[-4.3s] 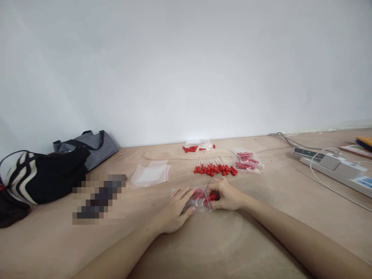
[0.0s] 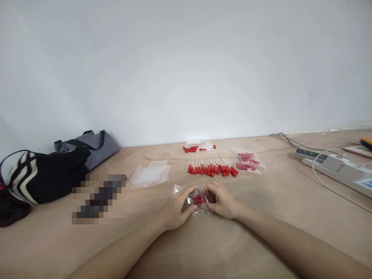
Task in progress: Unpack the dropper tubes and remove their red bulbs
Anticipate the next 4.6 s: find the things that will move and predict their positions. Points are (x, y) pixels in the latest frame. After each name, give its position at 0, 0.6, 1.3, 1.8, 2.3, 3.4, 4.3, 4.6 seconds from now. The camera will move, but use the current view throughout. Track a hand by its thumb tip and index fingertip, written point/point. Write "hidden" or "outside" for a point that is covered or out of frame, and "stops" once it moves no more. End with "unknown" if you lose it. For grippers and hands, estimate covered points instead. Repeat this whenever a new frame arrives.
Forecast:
clear zip bag: (191, 200) (194, 202) (195, 202) (187, 203) (187, 203) (183, 194) (151, 173) (151, 173)
bunch of red-bulb droppers: (198, 199) (212, 196) (229, 169) (195, 179) (184, 167) stops
left hand: (195, 207)/(198, 188) (196, 208)/(198, 189) (194, 201)/(196, 197) (196, 170)/(196, 177) (190, 160)/(189, 160) (184, 200)/(191, 200) stops
right hand: (203, 206)/(202, 198) (217, 202)/(214, 198) (231, 173)/(233, 172) (205, 189)/(206, 188) (212, 188)/(210, 189) (214, 190)/(211, 192) (241, 159)/(239, 156) (240, 156)/(241, 157)

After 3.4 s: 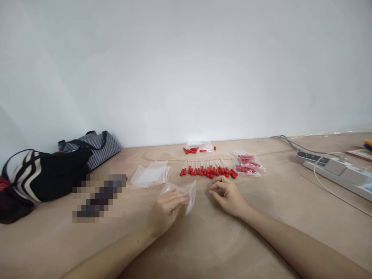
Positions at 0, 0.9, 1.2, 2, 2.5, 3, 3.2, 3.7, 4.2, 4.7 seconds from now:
clear zip bag: (181, 195) (150, 174) stops
clear zip bag: (246, 159) (240, 158) (242, 158) (190, 199) (191, 202) (189, 206) stops
left hand: (183, 202)/(189, 202) (186, 203)/(190, 201) (186, 202)/(189, 201) (178, 193)/(182, 184) (191, 205)/(196, 192) (199, 191)/(208, 192) (205, 192)/(206, 195) (203, 191)/(204, 196) (202, 189)/(204, 196) (199, 190)/(203, 197)
right hand: (213, 192)/(210, 194) (241, 161)/(239, 158) (240, 158)/(242, 159) (210, 194)/(211, 200) (207, 194)/(213, 199) (206, 200)/(207, 206) (206, 200)/(208, 206) (206, 195)/(207, 204) stops

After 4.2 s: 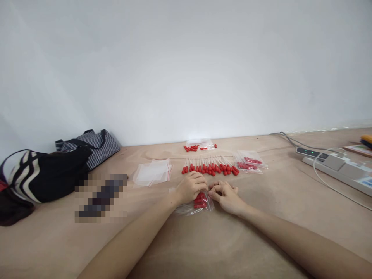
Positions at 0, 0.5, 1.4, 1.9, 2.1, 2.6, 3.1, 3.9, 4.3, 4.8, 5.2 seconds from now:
clear zip bag: (195, 203) (194, 203) (193, 204) (190, 215) (193, 211) (199, 202) stops
bunch of red-bulb droppers: hidden hidden hidden hidden hidden (201, 196) (201, 195) (205, 194) (206, 195) (209, 199) (212, 199)
left hand: (205, 187)/(206, 193) (202, 188)/(206, 194) (202, 190)/(205, 193) (204, 193)/(201, 197) (201, 188)/(204, 192) (197, 216)/(200, 191) (197, 213)/(201, 189) stops
right hand: (209, 192)/(213, 202) (211, 193)/(212, 200) (210, 193)/(207, 196) (212, 196)/(212, 204) (214, 194)/(215, 200) (215, 198)/(206, 200) (212, 212)/(204, 203) (217, 209)/(216, 204) (215, 206)/(213, 200) (212, 209)/(209, 202) (211, 210)/(211, 201)

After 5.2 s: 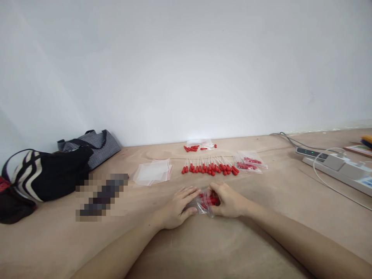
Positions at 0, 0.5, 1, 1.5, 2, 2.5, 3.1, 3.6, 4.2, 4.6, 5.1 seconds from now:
clear zip bag: (198, 202) (197, 200) (194, 196) (194, 196) (194, 196) (197, 199) stops
bunch of red-bulb droppers: (212, 198) (213, 187) (228, 157) (201, 163) (203, 167) (203, 167) (203, 167) (203, 167) hidden hidden hidden
bunch of red-bulb droppers: (203, 203) (203, 203) (203, 203) (203, 203) (203, 203) (201, 196) (206, 194) (221, 181) (211, 165) (208, 168) (212, 168)
left hand: (196, 210)/(201, 192) (189, 204)/(194, 188) (186, 203)/(192, 188) (186, 203)/(192, 189) (187, 204)/(193, 188) (193, 209)/(196, 189) (193, 210)/(196, 190) (193, 209)/(196, 190) (193, 208)/(195, 190) (193, 209)/(197, 190) (187, 197)/(186, 185)
right hand: (210, 209)/(211, 200) (212, 193)/(211, 190) (222, 158)/(225, 158) (197, 165)/(198, 165) (212, 181)/(211, 182) (204, 206)/(200, 193) (208, 202)/(206, 195) (221, 182)/(221, 178) (211, 162)/(205, 159) (205, 169)/(198, 162) (217, 175)/(217, 175)

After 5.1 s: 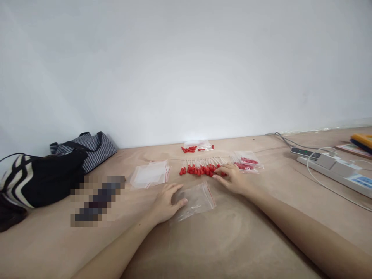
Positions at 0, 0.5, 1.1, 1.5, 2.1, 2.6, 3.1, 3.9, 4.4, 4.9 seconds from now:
clear zip bag: (196, 201) (172, 181) (153, 173) stops
clear zip bag: (249, 161) (249, 161) (249, 161) (243, 160) (246, 159) (239, 156) (200, 202) (192, 200) (194, 200) (189, 206)
bunch of red-bulb droppers: hidden hidden hidden hidden hidden (241, 159) (205, 203) (198, 201) (198, 202) (196, 205)
left hand: (185, 199)/(185, 187) (167, 180)/(163, 182) (148, 168)/(149, 164) (165, 176)/(161, 169) (180, 186)/(182, 185) (179, 185)/(182, 180) (199, 218)/(201, 191) (193, 208)/(196, 190) (197, 197)/(202, 186) (203, 191)/(203, 196)
right hand: (215, 176)/(215, 176) (211, 173)/(212, 173) (242, 158)/(242, 160) (242, 163)/(246, 162) (248, 161)/(255, 163) (249, 148)/(250, 153) (205, 185)/(206, 183) (206, 199)/(210, 202) (207, 199)/(207, 186) unknown

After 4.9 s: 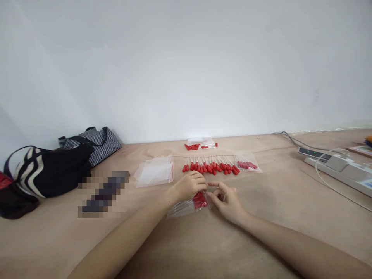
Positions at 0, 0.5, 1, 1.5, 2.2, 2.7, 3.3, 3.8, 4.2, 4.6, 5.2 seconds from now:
clear zip bag: (192, 204) (192, 205) (191, 205) (191, 206) (189, 209) (197, 204) (196, 195) (196, 196) (196, 197) (195, 198) (194, 200)
left hand: (205, 188)/(205, 194) (201, 189)/(204, 195) (201, 189)/(204, 194) (201, 189)/(203, 195) (201, 191)/(200, 197) (191, 215)/(194, 189) (192, 203)/(197, 186) (192, 206)/(198, 192) (192, 207)/(198, 190) stops

